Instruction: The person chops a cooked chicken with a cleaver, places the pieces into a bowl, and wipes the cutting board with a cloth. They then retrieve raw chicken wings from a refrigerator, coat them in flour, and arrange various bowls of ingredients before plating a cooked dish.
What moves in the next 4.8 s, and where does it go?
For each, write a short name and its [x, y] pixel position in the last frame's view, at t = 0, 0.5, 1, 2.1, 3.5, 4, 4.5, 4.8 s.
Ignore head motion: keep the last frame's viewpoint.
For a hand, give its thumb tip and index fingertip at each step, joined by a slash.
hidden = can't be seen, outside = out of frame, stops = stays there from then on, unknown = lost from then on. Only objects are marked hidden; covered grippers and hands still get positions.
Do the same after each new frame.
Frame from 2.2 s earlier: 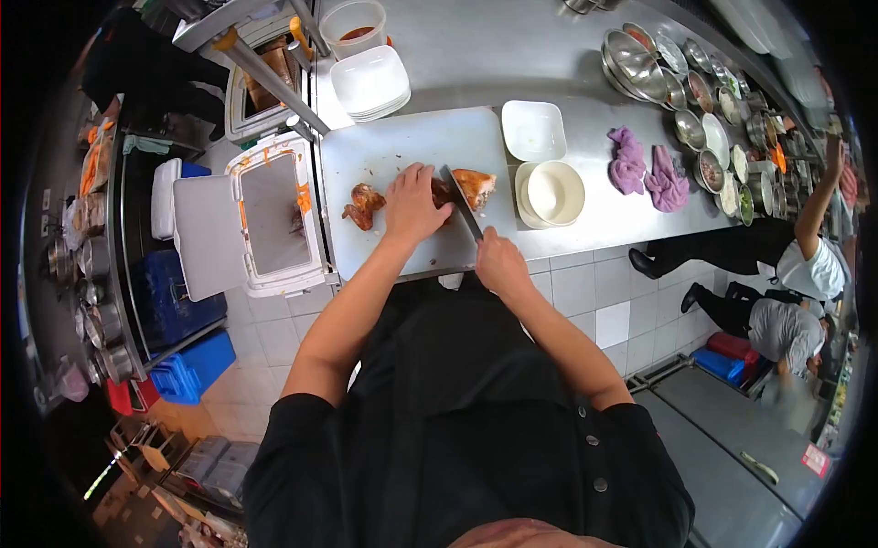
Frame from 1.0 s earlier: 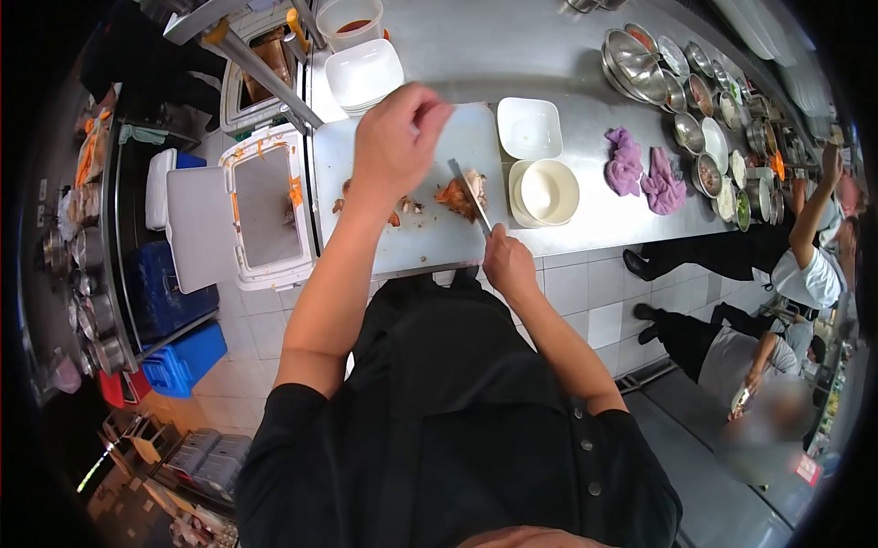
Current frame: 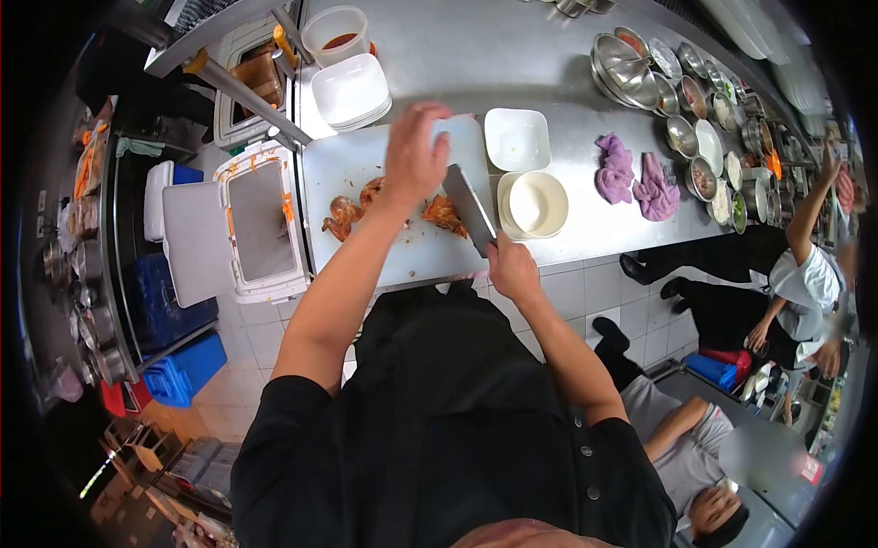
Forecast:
cleaver: [471, 212] [509, 229] [469, 205] [506, 225] [585, 221] [489, 231] [463, 228] [454, 216]
cooked chicken breast piece: [443, 215] [460, 213] [437, 213] [468, 206] [518, 142] stops
cooked chicken leg: [373, 193] [373, 193] [373, 193] [373, 193] [405, 195] [417, 195] [403, 196] [396, 195]
left hand: [445, 135]/[446, 114] [447, 219]/[460, 191] [411, 169]/[400, 146] [476, 212]/[462, 176] [383, 190]/[396, 168] [420, 198]/[397, 166] [412, 210]/[379, 168] [396, 206]/[380, 165]
right hand: [489, 241]/[499, 243] [517, 263]/[523, 269] [480, 251]/[488, 256] [517, 250]/[518, 258] [588, 254]/[579, 258] [501, 262]/[502, 270] [489, 258]/[500, 260] [476, 247]/[487, 247]

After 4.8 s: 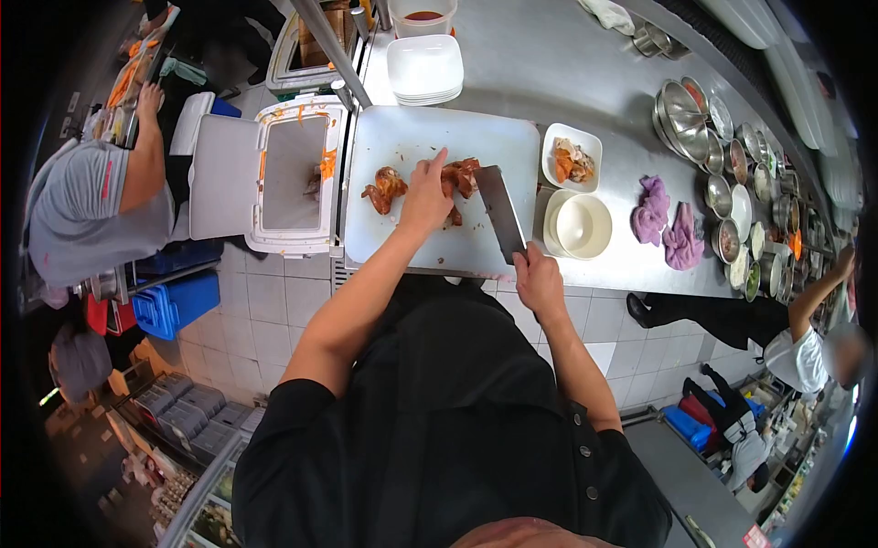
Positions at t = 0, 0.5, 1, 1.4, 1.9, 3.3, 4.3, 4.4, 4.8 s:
cleaver: [502, 216] [464, 192] [472, 205] [470, 209] [494, 200] [520, 218] [576, 190] [591, 183] [655, 228]
cooked chicken leg: [460, 181] [452, 192] [452, 192] [452, 192] [456, 174] [464, 180] [583, 143] [599, 141] [587, 151]
left hand: [446, 192]/[441, 147] [421, 149]/[413, 118] [499, 143]/[516, 133] [506, 131]/[522, 121] [447, 192]/[435, 165] [462, 164]/[466, 151] [586, 148]/[587, 128] [604, 149]/[604, 133] [598, 161]/[602, 136]
right hand: [516, 252]/[525, 255] [479, 230]/[487, 232] [483, 223]/[490, 224] [479, 224]/[486, 225] [506, 237]/[516, 242] [522, 245]/[521, 253] [576, 201]/[570, 208] [592, 193]/[585, 198] [651, 250]/[643, 251]

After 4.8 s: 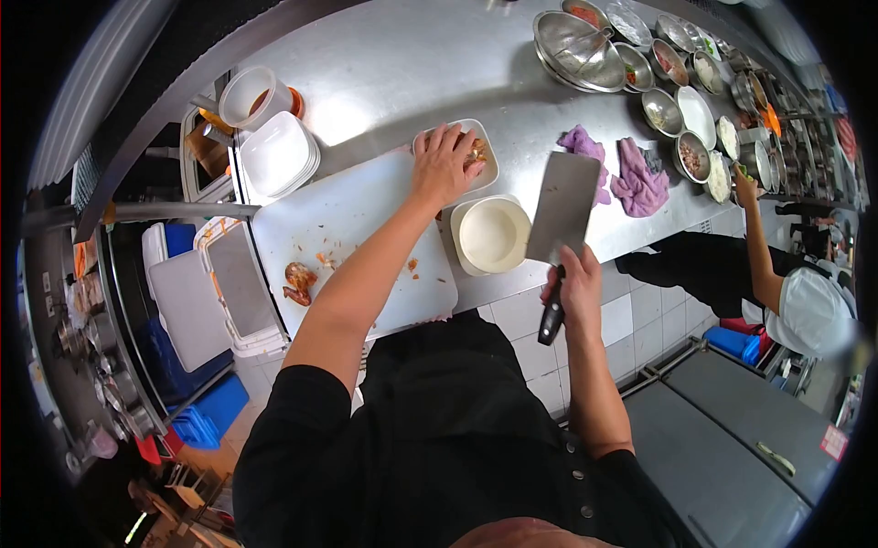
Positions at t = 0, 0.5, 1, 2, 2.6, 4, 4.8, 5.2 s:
cleaver: [562, 212] [546, 227] [491, 256] [634, 304] [619, 284] [456, 275] [260, 322] [434, 295]
cooked chicken wing: [298, 282] [298, 282] [307, 259] [450, 137] [450, 137] [450, 137] hidden hidden
purple cloth: [584, 148] [584, 148] [584, 148] [584, 148] [584, 148] [248, 320] [207, 316] [209, 340]
left hand: [479, 158]/[470, 128] [400, 186]/[390, 165] [310, 268]/[292, 250] [445, 220]/[440, 217] [446, 204]/[441, 205] [249, 329]/[231, 301] [202, 319]/[188, 299] [206, 342]/[198, 324]
right hand: [566, 243]/[558, 247] [542, 276]/[535, 279] [491, 309]/[485, 313] [633, 334]/[624, 333] [627, 315]/[619, 316] [465, 331]/[469, 321] [241, 362]/[244, 363] [402, 357]/[410, 341]

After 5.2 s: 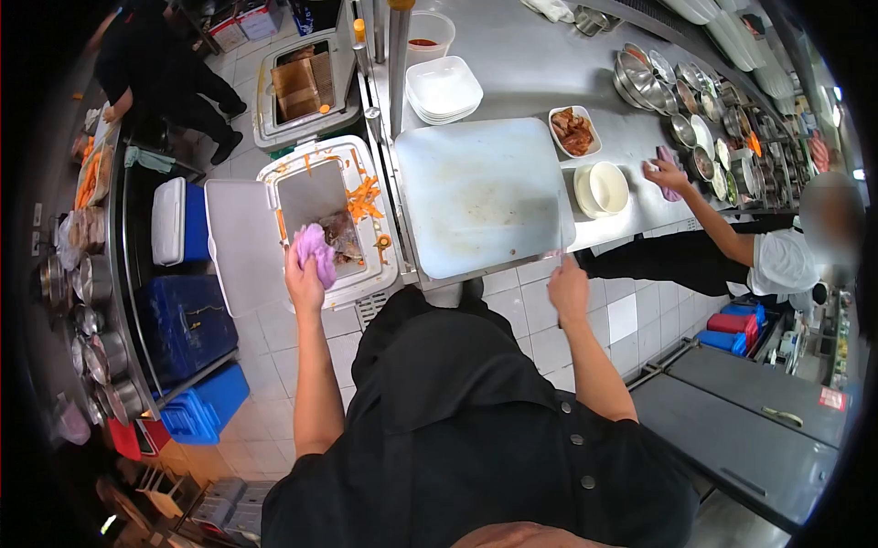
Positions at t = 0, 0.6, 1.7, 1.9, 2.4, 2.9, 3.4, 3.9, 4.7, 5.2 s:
cleaver: [561, 230] [380, 236] [358, 218] [371, 210] [477, 185] stops
purple cloth: [316, 252] [309, 226] [313, 239] [335, 249] [382, 254] [687, 216] [650, 192] [642, 202] stops
left hand: [310, 255]/[303, 232] [306, 227]/[297, 205] [297, 234]/[305, 213] [313, 248]/[326, 223] [379, 242]/[375, 226] [585, 212]/[585, 178] [406, 322]/[395, 319] [397, 404]/[388, 406] [329, 451]/[335, 453] [268, 463]/[276, 464]
right hand: [560, 266]/[563, 254] [415, 263]/[418, 269] [386, 254]/[385, 256] [396, 241]/[395, 244] [475, 234]/[482, 208] [709, 219]/[707, 202] [669, 182]/[674, 181] [558, 223]/[554, 209] [210, 348]/[201, 345] [125, 362]/[121, 356]

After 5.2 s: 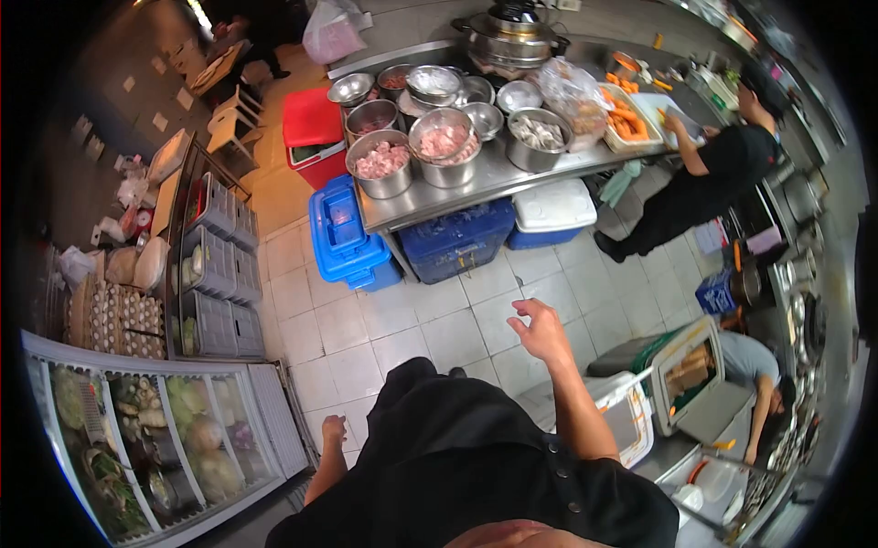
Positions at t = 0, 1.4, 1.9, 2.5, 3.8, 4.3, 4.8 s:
steel mixing bowl: [475, 92] [461, 60] [447, 30] [289, 475] outside outside outside
glass refrigerator door: [158, 438] [158, 438] [158, 438] [158, 438] [130, 463] [129, 470] [136, 440]
left hand: [346, 411]/[343, 413] [435, 365]/[438, 368] [379, 341]/[370, 353] [321, 476]/[320, 472] outside outside outside
right hand: [514, 317]/[517, 302] [481, 76]/[484, 73] [490, 31]/[494, 35] [285, 439]/[286, 436] [197, 547]/[193, 543] [245, 543]/[237, 537] [269, 498]/[277, 490]

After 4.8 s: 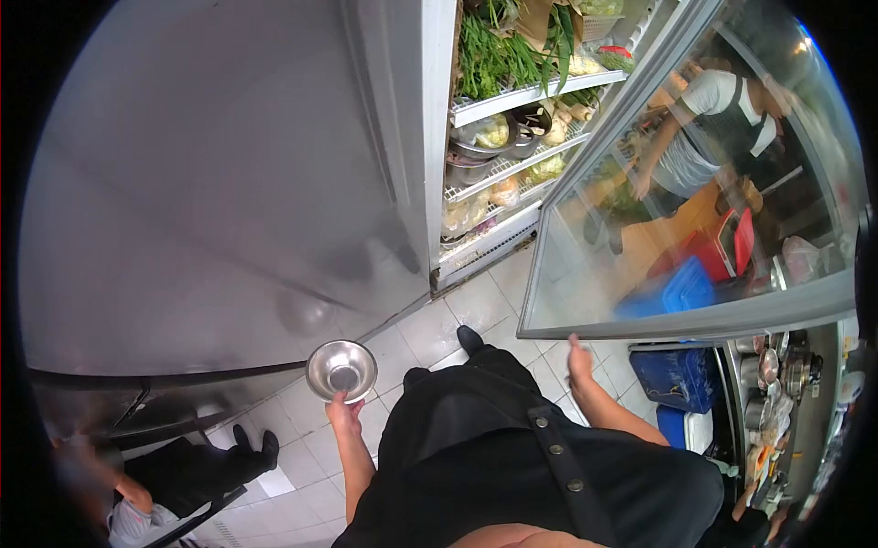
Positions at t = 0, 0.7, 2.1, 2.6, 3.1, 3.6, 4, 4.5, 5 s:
steel mixing bowl: [342, 371] [369, 361] [446, 295] [458, 279] [471, 264] [470, 264] [471, 264] [485, 231] [482, 233]
steel bowl with cabbage: [484, 134] [495, 135] [540, 117] stops
handful of raw chicken wings: hidden hidden [481, 139] [481, 139] [468, 148] [465, 149] [464, 154] [493, 171] [486, 226]
left hand: [341, 386]/[339, 383] [372, 377]/[361, 371] [442, 311]/[431, 303] [454, 295]/[441, 287] [466, 282]/[454, 271] [465, 281]/[454, 270] [466, 280]/[456, 270] [478, 249]/[470, 243] [473, 251]/[466, 243]
right hand: [562, 334]/[567, 338] [523, 131]/[518, 133] [506, 146]/[499, 143] [470, 138]/[464, 135] [476, 146]/[477, 144] [461, 154]/[455, 127] [451, 147]/[449, 134] [492, 175]/[484, 173] [467, 143]/[459, 130]

